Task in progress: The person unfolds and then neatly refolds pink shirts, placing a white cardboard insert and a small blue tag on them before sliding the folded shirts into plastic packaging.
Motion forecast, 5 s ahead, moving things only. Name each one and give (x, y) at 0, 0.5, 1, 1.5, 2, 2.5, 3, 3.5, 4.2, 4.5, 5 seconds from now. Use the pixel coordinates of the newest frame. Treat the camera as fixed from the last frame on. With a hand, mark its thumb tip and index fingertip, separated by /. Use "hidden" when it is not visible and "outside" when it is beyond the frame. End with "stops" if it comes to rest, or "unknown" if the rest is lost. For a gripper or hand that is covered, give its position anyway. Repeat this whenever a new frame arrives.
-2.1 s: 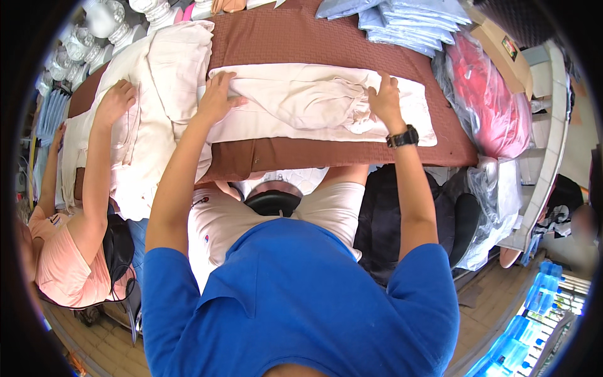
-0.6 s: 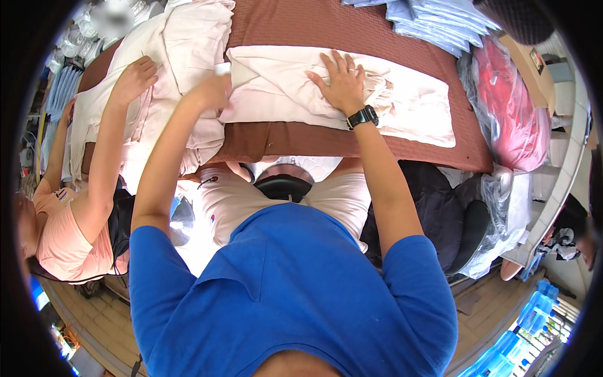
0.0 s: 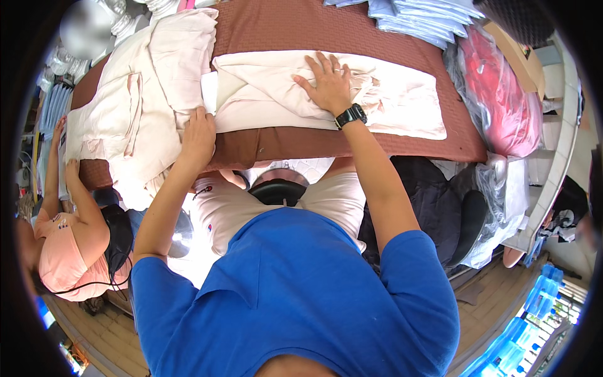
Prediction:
pale pink shirt: (322, 92) (331, 92) (333, 92) (337, 94) (343, 95) (325, 90) (323, 89) (319, 91) (304, 88) (284, 80) (265, 87)
left hand: (206, 127)/(210, 119) (267, 81)/(260, 54) (390, 101)/(394, 76) (404, 116)/(412, 99) (404, 70)/(396, 73) (390, 89)/(390, 64) (384, 102)/(386, 77) (382, 99)/(382, 77) (333, 40)/(341, 50) (252, 50)/(264, 54) (238, 82)/(228, 53)
right hand: (296, 79)/(310, 56) (342, 64)/(353, 45) (428, 105)/(446, 108) (425, 105)/(432, 111) (432, 89)/(435, 84) (409, 96)/(413, 83) (389, 101)/(393, 85) (396, 95)/(404, 96) (358, 54)/(355, 47) (349, 63)/(349, 51) (305, 81)/(311, 62)

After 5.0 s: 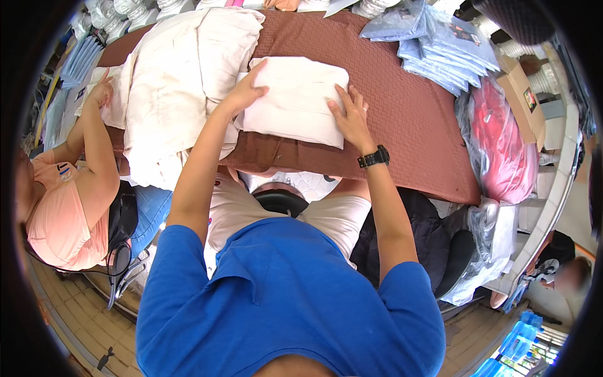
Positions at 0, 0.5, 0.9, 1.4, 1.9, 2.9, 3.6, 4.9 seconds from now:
pale pink shirt: (294, 100) (292, 101) (291, 100) (293, 101) (293, 101) (289, 104) (322, 73) (344, 109)
left hand: (271, 89)/(268, 59) (262, 98)/(265, 74) (252, 104)/(257, 80) (269, 68)/(269, 61) (256, 76)/(251, 59) (251, 124)/(237, 112) (272, 49)/(265, 41) (338, 79)/(344, 65)
right hand: (331, 103)/(340, 87) (314, 98)/(323, 81) (305, 97)/(313, 77) (320, 89)/(318, 74) (319, 91)/(329, 73) (259, 69)/(267, 58) (343, 22)/(343, 15) (366, 88)/(373, 85)

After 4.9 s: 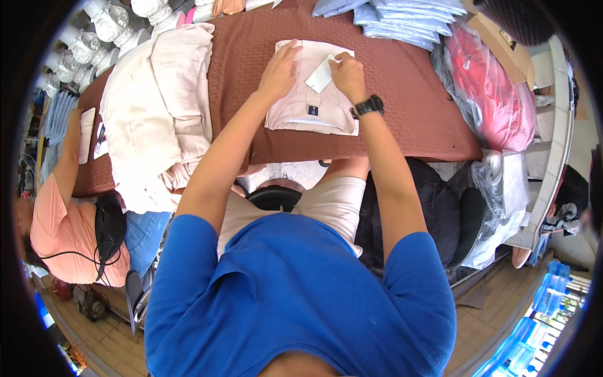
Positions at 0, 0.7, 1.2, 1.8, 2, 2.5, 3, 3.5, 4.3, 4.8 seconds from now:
left hand: (297, 61)/(300, 46) (279, 41)/(278, 50) (284, 48)/(275, 39) (275, 98)/(269, 100) (278, 101)/(272, 107) (276, 91)/(273, 95) (279, 68)/(284, 75) (277, 74)/(271, 74) (265, 117)/(261, 119) (276, 111)/(268, 111)
right hand: (330, 63)/(337, 59) (355, 52)/(353, 58) (360, 59)/(365, 58) (352, 102)/(355, 105) (354, 102)/(356, 106) (353, 99)/(355, 101) (356, 84)/(354, 86) (356, 89)/(361, 86) (346, 116)/(351, 98) (357, 119)/(362, 123)

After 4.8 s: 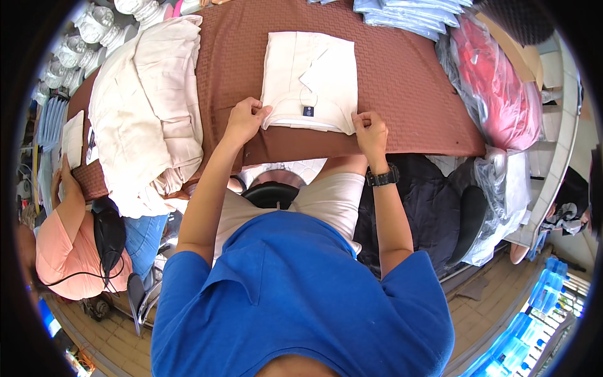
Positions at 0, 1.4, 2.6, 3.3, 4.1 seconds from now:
blue and white hang tag: (318, 71) (322, 72) (302, 64) (298, 66) (298, 91)
left hand: (269, 107)/(261, 106) (318, 100)/(302, 69) (306, 70)/(291, 65) (290, 77)/(287, 61) (317, 91)/(318, 70)
right hand: (355, 114)/(360, 118) (326, 62)/(344, 52) (306, 92)/(313, 76) (342, 99)/(345, 84) (327, 84)/(330, 62)

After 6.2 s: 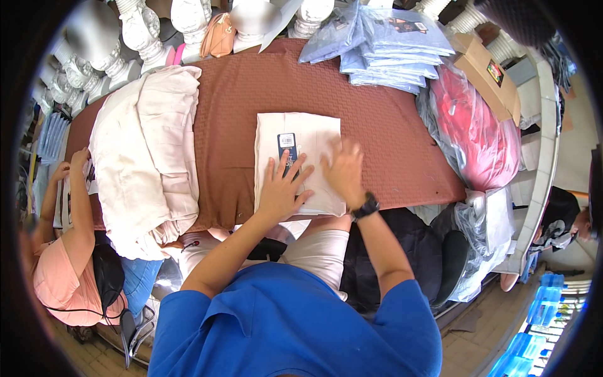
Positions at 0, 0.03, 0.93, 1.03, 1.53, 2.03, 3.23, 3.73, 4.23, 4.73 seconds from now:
clear plastic bag: hidden hidden (323, 20) (322, 33) (242, 97) (243, 99) (214, 81) (248, 104) (250, 99) (285, 79)
left hand: (311, 191)/(312, 167) (311, 191)/(312, 167) (290, 83)/(269, 45) (295, 55)/(273, 11) (249, 49)/(249, 45) (246, 67)/(244, 61) (187, 72)/(194, 65) (255, 156)/(250, 130) (264, 161)/(272, 151) (259, 99)/(272, 87)
right hand: (329, 152)/(334, 133) (335, 142)/(341, 122) (394, 9)/(386, 9) (376, 12)/(367, 12) (280, 30)/(280, 25) (285, 30)/(286, 26) (261, 71)/(251, 71) (284, 111)/(288, 97) (292, 103)/(303, 87) (297, 90)/(320, 67)

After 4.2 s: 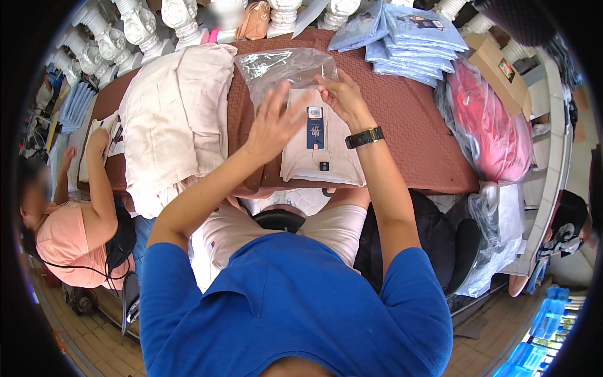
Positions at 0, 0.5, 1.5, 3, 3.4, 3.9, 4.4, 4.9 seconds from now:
clear plastic bag: (285, 75) (317, 60) (306, 57) (316, 67) (318, 67) (312, 70) (317, 70) (319, 71)
left hand: (296, 125)/(304, 116) (293, 75)/(305, 66) (292, 87)/(312, 74) (314, 106)/(335, 86) (329, 108)/(346, 98) (338, 100)/(357, 89) (346, 103)/(369, 91) (352, 106)/(371, 95)
right hand: (323, 80)/(332, 70) (327, 70)/(348, 54) (349, 108)/(361, 108) (355, 110)/(348, 106) (361, 103)/(349, 102) (360, 101)/(351, 99) (358, 100)/(345, 98) (354, 103)/(350, 97)

